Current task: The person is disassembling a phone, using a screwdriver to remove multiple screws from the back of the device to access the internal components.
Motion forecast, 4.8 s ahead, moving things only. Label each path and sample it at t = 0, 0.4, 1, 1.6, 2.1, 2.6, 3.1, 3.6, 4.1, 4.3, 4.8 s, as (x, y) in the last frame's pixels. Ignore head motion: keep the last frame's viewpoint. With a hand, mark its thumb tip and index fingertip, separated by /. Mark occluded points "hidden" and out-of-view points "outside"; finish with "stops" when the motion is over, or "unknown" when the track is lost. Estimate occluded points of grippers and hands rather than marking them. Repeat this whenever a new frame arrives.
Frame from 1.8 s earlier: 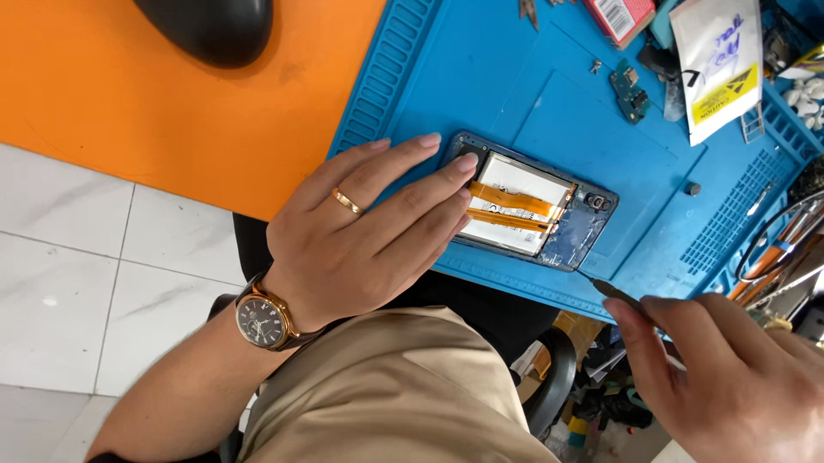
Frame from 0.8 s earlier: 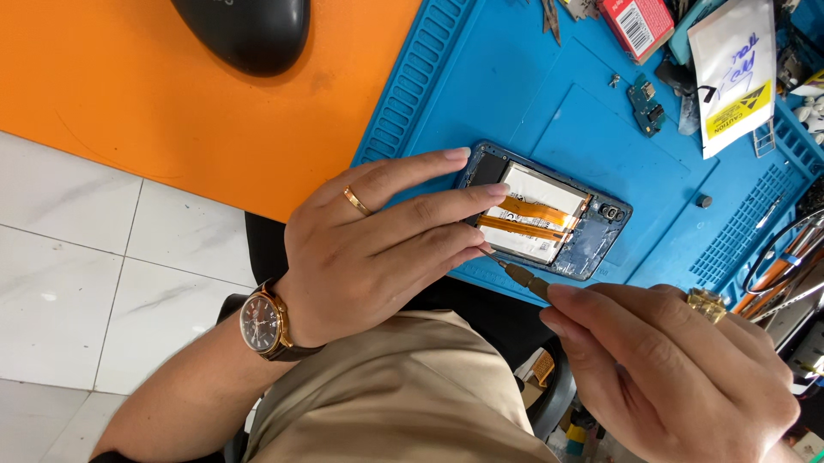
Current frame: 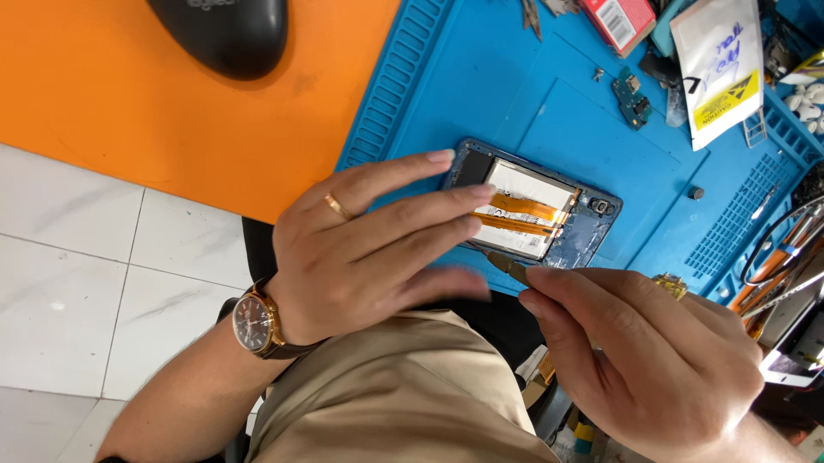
thin metal blade tool with yellow handle: (514, 269) (610, 297) (589, 286) (585, 286) (582, 287) (584, 285) (585, 283) (591, 285) (586, 278) (584, 273) (603, 281)
left hand: (500, 290)/(476, 218) (487, 292)/(430, 261) (483, 269)/(451, 215) (476, 251)/(460, 207) (475, 246)/(462, 209) (475, 248)/(463, 208) (476, 298)/(457, 253) (541, 417)/(512, 399) unknown
right hand: (531, 300)/(546, 274) (623, 322)/(641, 311) (595, 319)/(614, 307) (598, 311)/(617, 304) (596, 310)/(613, 307) (597, 310)/(617, 305) (596, 319)/(607, 313) (605, 328)/(618, 300) (604, 326)/(615, 292) (602, 311)/(612, 283) (612, 302)/(619, 290)

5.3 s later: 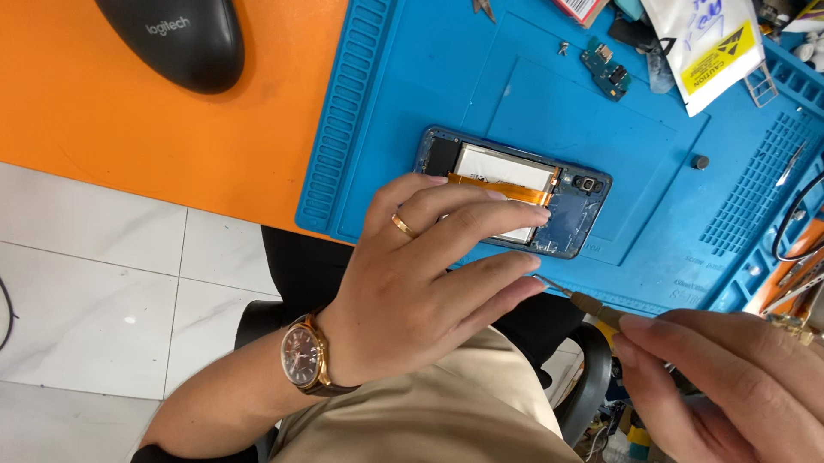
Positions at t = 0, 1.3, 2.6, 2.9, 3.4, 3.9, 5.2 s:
thin metal blade tool with yellow handle: (600, 311) (601, 324) (577, 269) (575, 269) (561, 263) (570, 259) (555, 256)
left hand: (546, 275)/(525, 269) (556, 281)/(550, 298) (551, 287)/(535, 252) (550, 288)/(537, 254) (547, 290)/(537, 250) (546, 285)/(539, 249) (541, 278)/(533, 269)
right hand: (623, 336)/(638, 314) (621, 355)/(636, 324) (585, 298)/(609, 284) (586, 302)/(606, 286) (618, 313)/(581, 281) (603, 302)/(597, 270) (575, 288)/(616, 292)

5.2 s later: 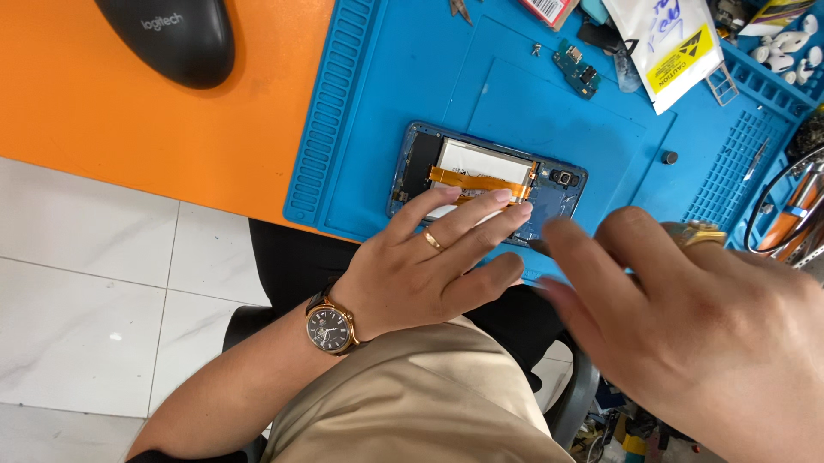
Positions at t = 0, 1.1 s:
thin metal blade tool with yellow handle: (538, 246) (553, 256)
left hand: (524, 266)/(516, 256) (541, 275)/(544, 209)
right hand: (557, 275)/(596, 278) (527, 293)/(591, 290)

